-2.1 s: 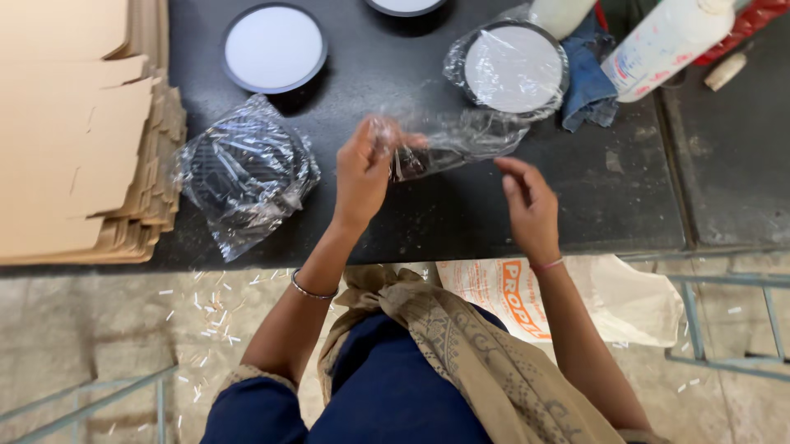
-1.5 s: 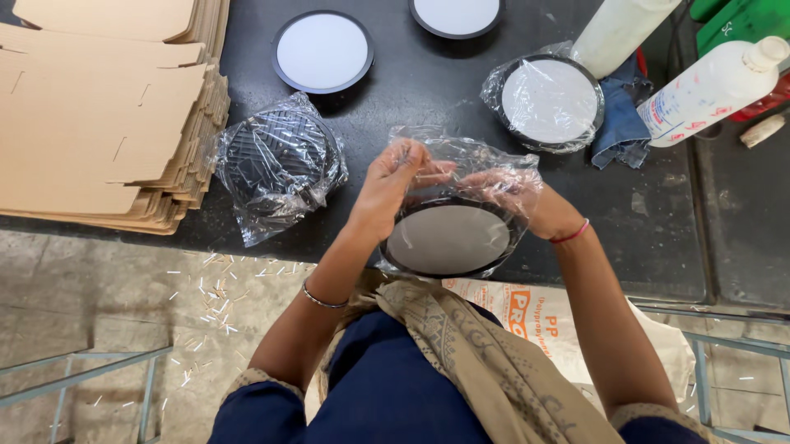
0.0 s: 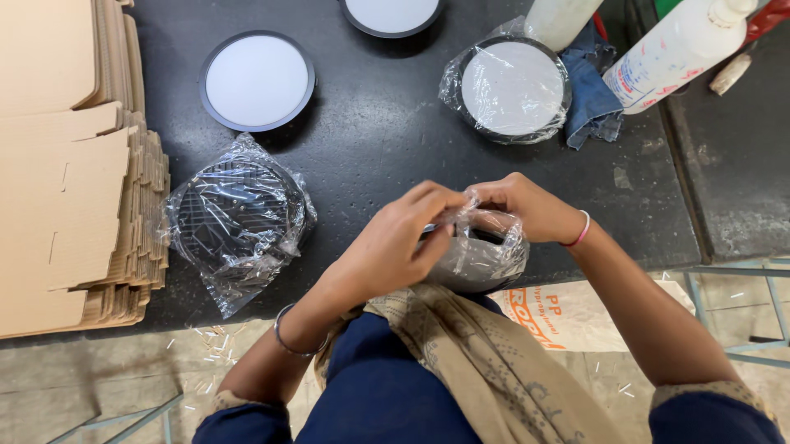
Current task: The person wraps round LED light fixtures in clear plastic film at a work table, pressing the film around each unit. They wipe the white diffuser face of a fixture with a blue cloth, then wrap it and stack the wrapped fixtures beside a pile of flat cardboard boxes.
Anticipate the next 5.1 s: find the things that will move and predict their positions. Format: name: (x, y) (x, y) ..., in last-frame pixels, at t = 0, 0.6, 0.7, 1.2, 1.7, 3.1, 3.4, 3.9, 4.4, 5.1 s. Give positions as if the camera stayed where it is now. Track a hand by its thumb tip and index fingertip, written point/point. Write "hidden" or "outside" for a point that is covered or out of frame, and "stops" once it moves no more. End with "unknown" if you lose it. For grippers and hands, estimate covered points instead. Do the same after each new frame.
round LED fixture in clear plastic: (469, 257) (478, 259) (464, 258) (451, 254) (461, 252) (529, 70) (517, 78) (498, 100) stops
black ribbed LED fixture in clear plastic: (238, 220) (238, 220) (238, 220) (238, 220) (238, 220) (238, 220) (238, 220) (250, 214) (421, 180) (468, 191)
left hand: (448, 232)/(461, 200) (481, 217)/(464, 211) (470, 213)/(454, 207) (444, 221)/(464, 218) (453, 243)/(450, 216) (332, 200)/(332, 187) (196, 241)/(164, 243) (233, 236)/(217, 229) (393, 202)/(358, 181) (515, 333)/(517, 309)
right hand: (469, 222)/(459, 215) (469, 227)/(460, 208) (472, 218)/(463, 213) (471, 213)/(462, 208) (468, 214)/(456, 206) (518, 123)/(512, 105) (510, 138)/(504, 121) (469, 164)/(469, 151) (462, 205)/(479, 184) (607, 334)/(601, 329)

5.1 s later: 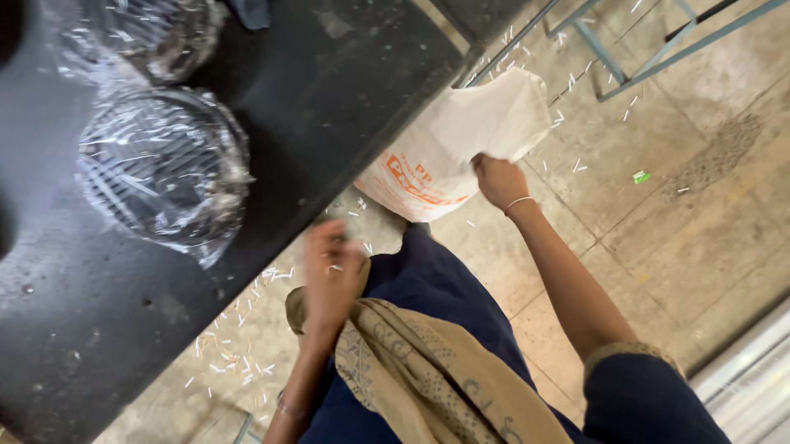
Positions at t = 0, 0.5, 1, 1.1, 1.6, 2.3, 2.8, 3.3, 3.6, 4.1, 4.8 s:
clear plastic bag: hidden hidden hidden hidden hidden (317, 297) (201, 422) (251, 414) outside (221, 423) (110, 345)
left hand: (354, 247)/(342, 225) (402, 240)/(387, 202) (422, 255)/(410, 218) (416, 255)/(403, 220) (417, 223)/(401, 192) (238, 329)/(245, 315) outside/(160, 438) (221, 423)/(231, 417) outside (288, 408)/(279, 392) (74, 421)/(98, 410)
right hand: (475, 164)/(472, 163) (441, 226)/(439, 229) (440, 192)/(441, 182) (440, 193)/(442, 181) (494, 146)/(486, 142) (396, 271)/(392, 271) (215, 400)/(214, 376) (218, 395)/(207, 377) (221, 394)/(213, 390) (243, 417)/(179, 431) (179, 348)/(80, 312)

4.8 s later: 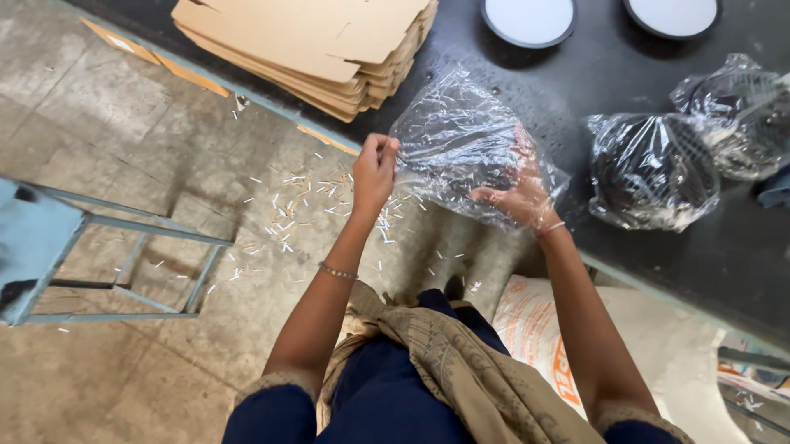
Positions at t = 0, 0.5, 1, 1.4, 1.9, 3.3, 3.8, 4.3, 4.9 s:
round black LED fixture with white diffuser: (528, 16) (528, 16) (528, 16) (528, 16) (528, 16) (611, 49) (561, 199) (552, 167) (527, 165)
clear plastic bag: (469, 150) (476, 140) (478, 147) (485, 105) (489, 105) (487, 98) (488, 86) (480, 84) (489, 110)
left hand: (396, 138)/(392, 149) (454, 106)/(448, 81) (470, 118)/(459, 86) (496, 103)/(487, 71) (498, 122)/(491, 84) (512, 163)/(523, 140) (518, 133)/(529, 119) (506, 141)/(519, 122) (547, 162)/(565, 144)
right hand: (466, 198)/(497, 127) (482, 203)/(503, 128) (517, 200)/(523, 174) (488, 164)/(532, 112) (479, 143)/(514, 107) (696, 10)/(693, 26) (634, 198)/(619, 195) (607, 186)/(597, 178) (576, 186)/(568, 178)

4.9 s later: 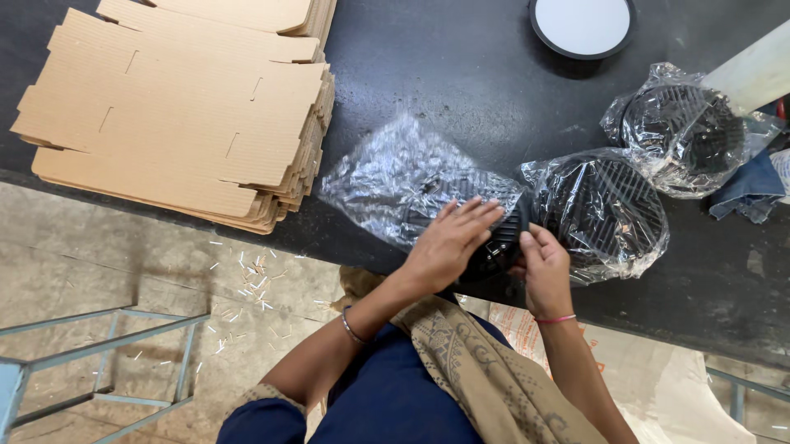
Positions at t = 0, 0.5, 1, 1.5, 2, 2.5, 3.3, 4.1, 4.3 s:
round black LED fixture with white diffuser: (472, 222) (432, 197) (426, 190) (427, 175) (448, 245) (454, 250) (449, 252) (468, 256) (474, 254)
clear plastic bag: (413, 187) (432, 198) (431, 199) (437, 175) (459, 217) (465, 218) (457, 223) (479, 242) (487, 242)
left hand: (486, 234)/(501, 209) (472, 287)/(497, 262) (427, 271)/(459, 213) (435, 199)/(451, 190) (423, 153)/(432, 171) (423, 140)/(433, 135) (414, 172)/(418, 138) (467, 206)/(472, 193) (498, 273)/(479, 204)
right hand: (525, 236)/(516, 226) (485, 208)/(482, 205) (484, 209)/(488, 207) (552, 235)/(551, 229) (494, 202)/(476, 198) (488, 202)/(466, 199) (474, 210)/(462, 198) (484, 216)/(472, 201) (485, 214)/(473, 201)

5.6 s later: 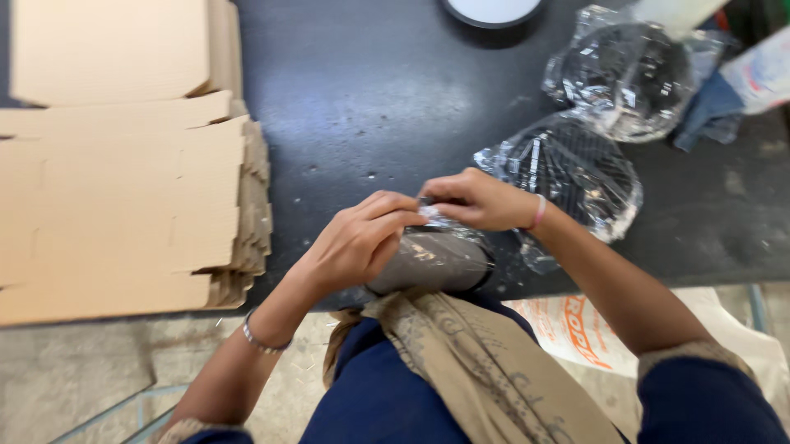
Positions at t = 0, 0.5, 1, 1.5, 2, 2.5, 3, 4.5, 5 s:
round black LED fixture with white diffuser: (432, 259) (431, 255) (426, 250) (497, 217) (734, 211) (707, 185) (694, 195) stops
round black LED fixture with white diffuser: (491, 9) (491, 9) (491, 9) (491, 9) outside (420, 97) (406, 165) stops
clear plastic bag: (437, 249) (435, 247) (427, 244) (489, 215) (733, 203) (708, 181) (694, 199) stops
left hand: (397, 234)/(418, 217) (423, 229)/(414, 212) (425, 199)/(414, 176) (455, 21)/(453, 40) (459, 1)/(454, 8) (390, 127)/(382, 133) (360, 235)/(361, 230) (588, 386)/(600, 364) (584, 410)/(595, 382)
right hand: (437, 212)/(422, 204) (436, 213)/(416, 203) (427, 212)/(422, 184) (577, 220)/(579, 201) (754, 262)/(775, 266) (732, 228)/(735, 233) (733, 374)/(735, 370) (578, 311)/(576, 310) (706, 358)/(713, 346)

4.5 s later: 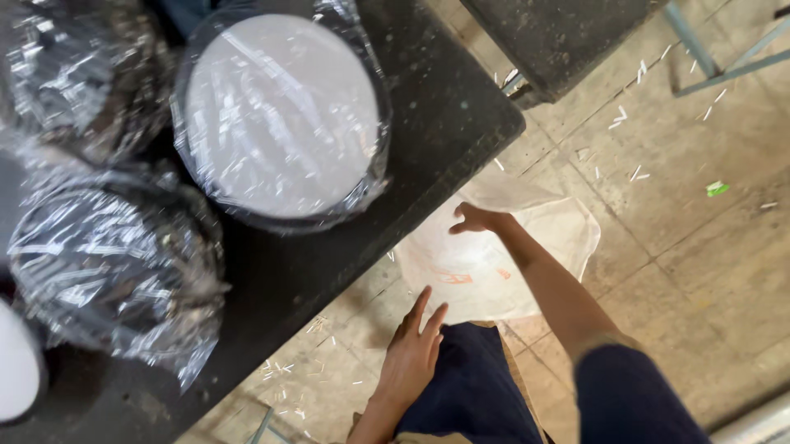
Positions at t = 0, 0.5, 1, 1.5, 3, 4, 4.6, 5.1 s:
clear plastic bag: hidden hidden outside outside (151, 372) (122, 401) (151, 379) (147, 389)
left hand: (440, 339)/(443, 307) (405, 410)/(397, 379) outside/(267, 429) outside (116, 435)/(116, 427) outside (33, 407)/(27, 408) (79, 393)/(32, 389)
right hand: (439, 222)/(448, 212) (505, 266)/(504, 249) outside outside (188, 407)/(114, 349) (176, 397)/(122, 359) (207, 376)/(202, 344) (143, 349)/(137, 333)

